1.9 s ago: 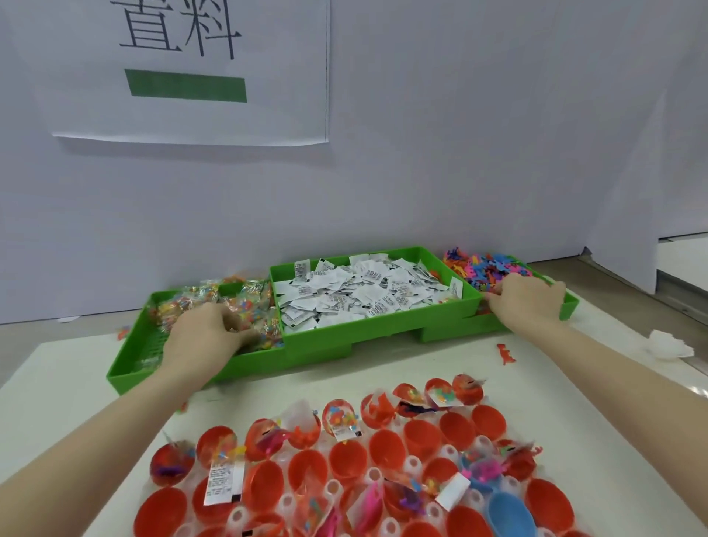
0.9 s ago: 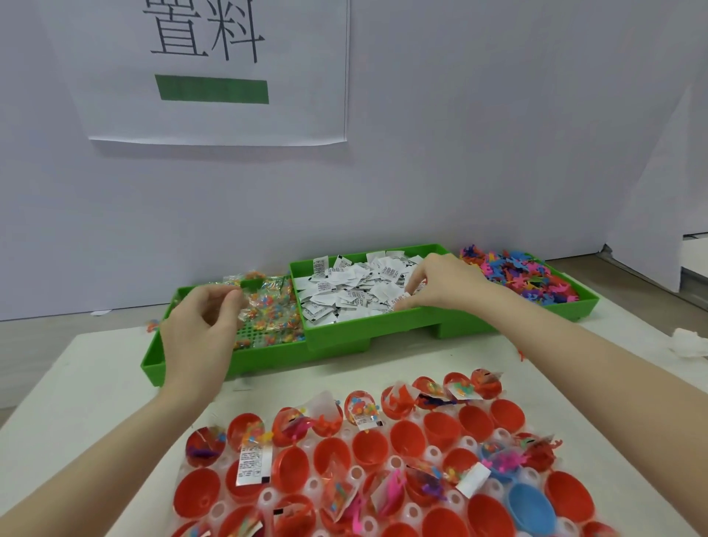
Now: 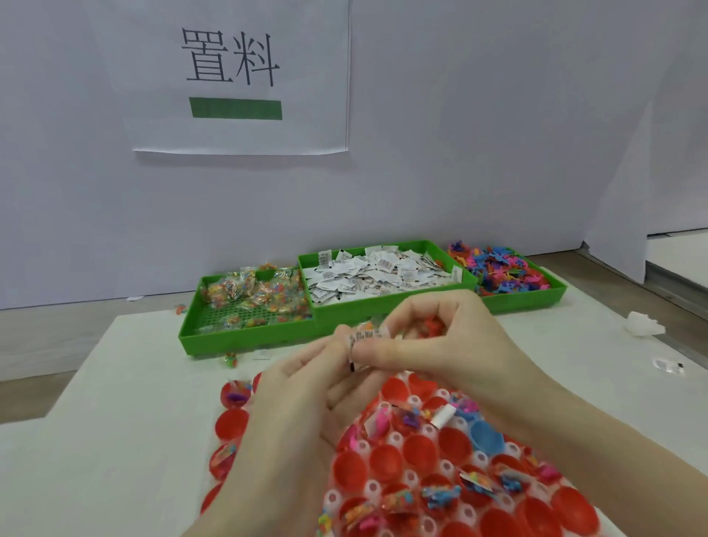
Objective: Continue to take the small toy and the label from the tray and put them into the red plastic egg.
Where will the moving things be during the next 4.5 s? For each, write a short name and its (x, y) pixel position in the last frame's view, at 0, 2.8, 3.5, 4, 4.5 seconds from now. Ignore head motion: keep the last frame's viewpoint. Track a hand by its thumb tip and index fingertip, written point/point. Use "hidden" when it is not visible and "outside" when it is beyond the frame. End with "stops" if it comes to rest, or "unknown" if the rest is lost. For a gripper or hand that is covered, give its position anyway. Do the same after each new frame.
left hand: (362, 329)/(394, 328) outside (287, 300)/(257, 285) (280, 287)/(270, 280) (259, 279)/(263, 284)
right hand: (353, 359)/(380, 351) (517, 392)/(525, 402) (473, 287)/(488, 278) (480, 293)/(494, 288) (506, 280)/(507, 291)

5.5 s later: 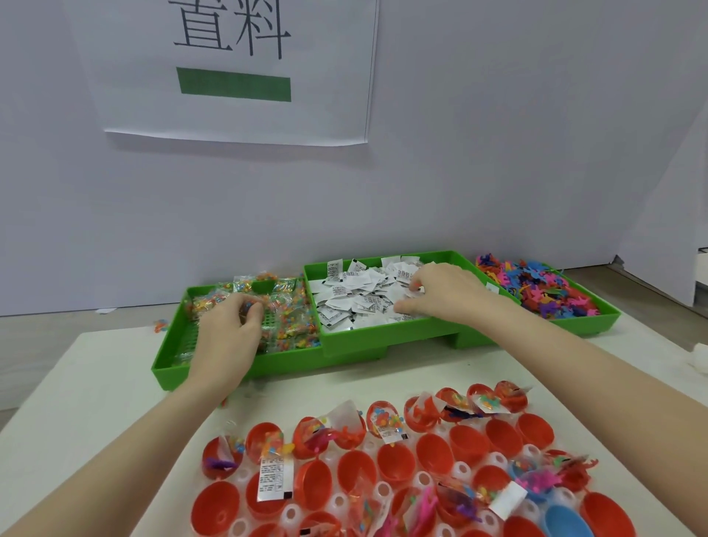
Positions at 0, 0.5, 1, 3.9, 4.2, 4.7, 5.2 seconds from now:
clear candy packet: (254, 307) (275, 306) hidden hidden hidden hidden hidden
white printed label: hidden (417, 243) (440, 462) hidden hidden hidden hidden
left hand: (259, 296)/(266, 301) (290, 292)/(295, 302) (456, 459)/(536, 479) unknown
right hand: (392, 298)/(415, 294) (408, 235)/(412, 231) (456, 518)/(409, 483) unknown

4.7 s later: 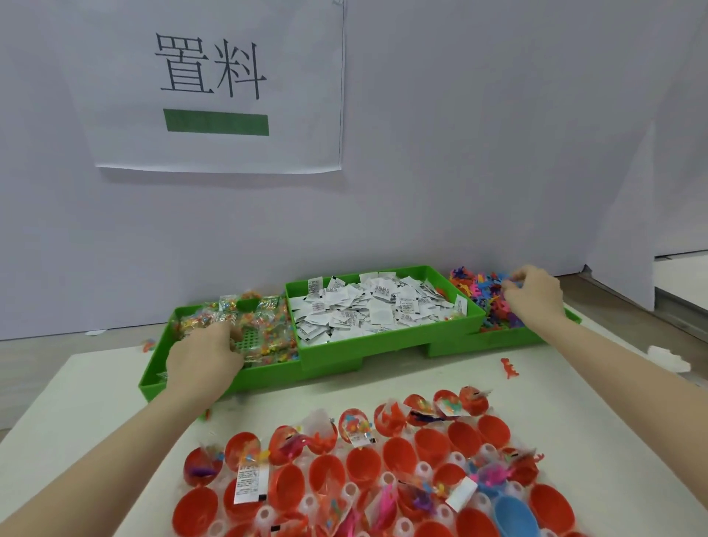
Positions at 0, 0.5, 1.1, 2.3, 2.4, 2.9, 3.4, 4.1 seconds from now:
clear candy packet: hidden (247, 339) (302, 326) hidden hidden hidden hidden hidden
white printed label: hidden (410, 310) (397, 288) hidden hidden hidden hidden hidden
left hand: (232, 341)/(236, 327) (269, 345)/(247, 350) (327, 327)/(319, 319) unknown
right hand: (503, 280)/(506, 281) (399, 308)/(415, 306) (381, 310)/(394, 324) unknown

